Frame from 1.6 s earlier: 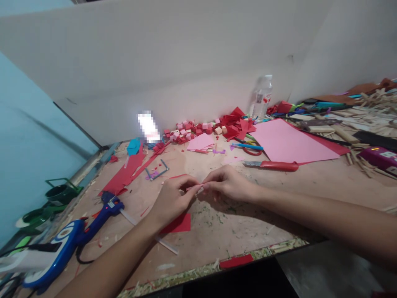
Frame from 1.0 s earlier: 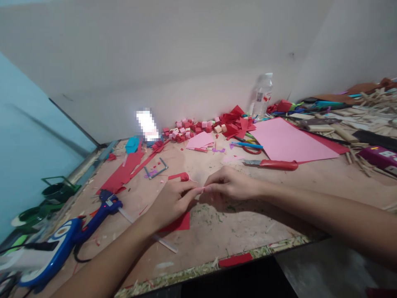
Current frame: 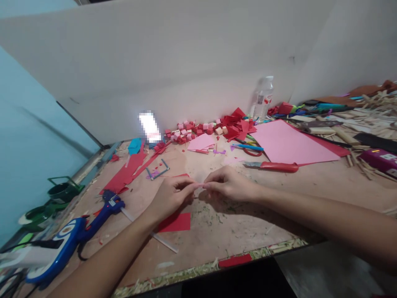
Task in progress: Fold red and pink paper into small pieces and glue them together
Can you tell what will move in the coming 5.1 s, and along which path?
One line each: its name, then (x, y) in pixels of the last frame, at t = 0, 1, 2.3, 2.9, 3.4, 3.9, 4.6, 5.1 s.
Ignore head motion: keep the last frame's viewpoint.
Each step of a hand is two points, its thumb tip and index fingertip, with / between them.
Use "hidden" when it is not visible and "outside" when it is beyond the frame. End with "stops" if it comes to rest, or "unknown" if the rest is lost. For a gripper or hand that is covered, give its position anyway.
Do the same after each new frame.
small folded pink paper strip: (200, 185) (203, 206) (199, 194) (204, 195) (201, 187) (202, 189) (201, 195) (203, 188)
left hand: (201, 186)/(199, 197) (202, 210)/(191, 225) (198, 192)/(198, 205) (202, 192)/(206, 192) (197, 187)/(200, 189) (199, 188)/(202, 192) (198, 189)/(201, 194) (203, 190)/(201, 185)
right hand: (202, 187)/(208, 199) (206, 208)/(206, 216) (203, 191)/(199, 195) (203, 190)/(202, 195) (203, 186)/(201, 190) (204, 186)/(201, 190) (203, 189)/(201, 194) (201, 184)/(203, 186)

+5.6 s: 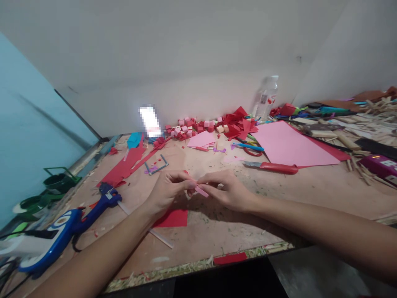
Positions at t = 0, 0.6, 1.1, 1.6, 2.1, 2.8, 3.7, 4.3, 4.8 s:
small folded pink paper strip: (200, 190) (198, 179) (199, 180) (197, 180) (197, 181) (206, 174) (201, 184) (200, 180) (198, 183)
left hand: (201, 183)/(195, 187) (199, 187)/(197, 171) (201, 184)/(200, 175) (195, 177)/(195, 179) (196, 175)/(198, 172) (207, 222)/(200, 217) (201, 185)/(201, 190) (200, 184)/(201, 189) (198, 184)/(198, 186)
right hand: (198, 187)/(194, 193) (203, 177)/(202, 184) (203, 179)/(203, 188) (202, 181)/(197, 187) (200, 183)/(196, 179) (202, 175)/(203, 177) (197, 187)/(197, 190) (200, 185)/(200, 188) (201, 187)/(199, 191)

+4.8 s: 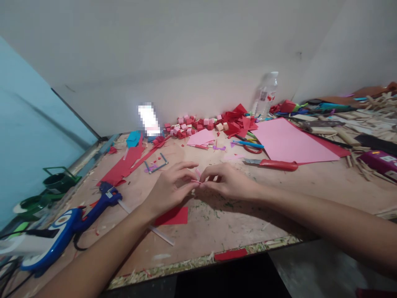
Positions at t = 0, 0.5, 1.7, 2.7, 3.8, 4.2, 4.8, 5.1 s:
small folded pink paper strip: (198, 181) (199, 180) (204, 183) (200, 178) (201, 188) (193, 176) (197, 171) (196, 177)
left hand: (198, 182)/(198, 183) (200, 182)/(199, 185) (201, 187)/(204, 184) (199, 182)/(202, 184) (202, 191)/(205, 190) (184, 167)/(186, 171) (198, 177)/(197, 176) (195, 171)/(199, 180)
right hand: (201, 185)/(199, 189) (200, 183)/(199, 185) (200, 179)/(198, 178) (200, 178)/(203, 180) (204, 186)/(207, 190) (200, 185)/(194, 174) (203, 170)/(204, 172) (204, 172)/(202, 176)

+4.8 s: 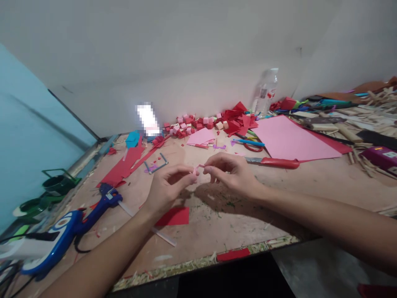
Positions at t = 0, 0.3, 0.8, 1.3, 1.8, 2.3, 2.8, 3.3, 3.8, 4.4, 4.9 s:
small folded pink paper strip: (198, 171) (196, 176) (199, 178) (198, 179) (199, 179) (200, 181) (203, 180) (202, 175) stops
left hand: (199, 177)/(198, 176) (195, 170)/(200, 179) (202, 177)/(199, 173) (202, 177)/(200, 175) (202, 178)/(202, 179) (204, 180)/(204, 183) (204, 183)/(205, 182) (201, 178)/(203, 179) (199, 180)/(201, 172) (199, 180)/(199, 182) (201, 183)/(201, 183)
right hand: (204, 169)/(205, 172) (204, 172)/(203, 175) (203, 177)/(198, 179) (203, 179)/(199, 182) (202, 181)/(201, 184) (201, 179)/(202, 181) (202, 178)/(202, 183) (200, 176)/(200, 178) (201, 172)/(203, 168) (198, 178)/(201, 177) (199, 172)/(203, 174)

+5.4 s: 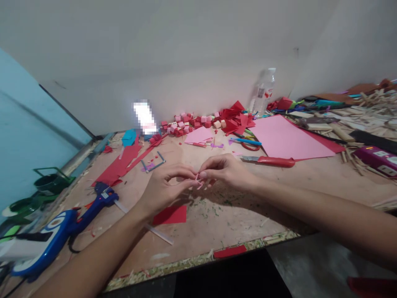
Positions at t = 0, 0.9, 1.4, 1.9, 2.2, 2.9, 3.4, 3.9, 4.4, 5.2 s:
small folded pink paper strip: (198, 179) (197, 171) (202, 167) (207, 166) (208, 167) (196, 184) (197, 184) (184, 192) (181, 206) (183, 198)
blue hot glue gun: (101, 200) (101, 200) (101, 200) (101, 200) (101, 200) (97, 203) (87, 195) (63, 243) (132, 233) (137, 223)
left hand: (199, 182)/(198, 183) (196, 169)/(197, 173) (187, 175)/(189, 176) (188, 179)/(188, 178) (191, 175)/(190, 175) (95, 213)/(90, 218) (72, 211)/(81, 189) (90, 245)/(90, 241) (143, 244)/(152, 240) (148, 236)/(154, 232)
right hand: (197, 176)/(199, 179) (197, 172)/(196, 175) (201, 169)/(203, 168) (208, 168)/(209, 166) (207, 168)/(210, 165) (195, 188)/(199, 184) (195, 190)/(200, 185) (181, 199)/(187, 194) (180, 208)/(186, 203) (183, 201)/(187, 197)

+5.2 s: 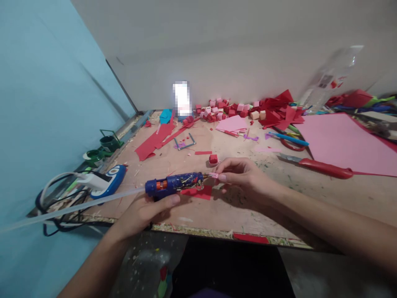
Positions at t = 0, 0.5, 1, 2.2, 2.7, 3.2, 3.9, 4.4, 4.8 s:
small folded pink paper strip: (215, 175) (216, 174) (231, 153) (234, 150) (229, 153) (226, 158) (224, 161) (221, 164) (219, 164)
red and pink paper cube: (213, 159) (213, 159) (213, 159) (210, 150) (215, 158) (215, 161) (215, 162) stops
blue hot glue gun: (174, 185) (173, 183) (156, 169) (152, 164) stops
left hand: (180, 198)/(183, 197) (181, 195)/(185, 196) (157, 175)/(157, 165) (220, 157)/(220, 147) (223, 168)/(223, 159) (223, 169)/(225, 164) (224, 170)/(227, 164) (221, 173)/(227, 170) (219, 173)/(226, 171)
right hand: (214, 178)/(217, 176) (215, 176)/(218, 175) (232, 154)/(233, 155) (234, 153)/(235, 152) (234, 156)/(231, 158) (232, 163)/(230, 165) (228, 167)/(225, 170) (225, 169)/(222, 173) (224, 169)/(221, 173)

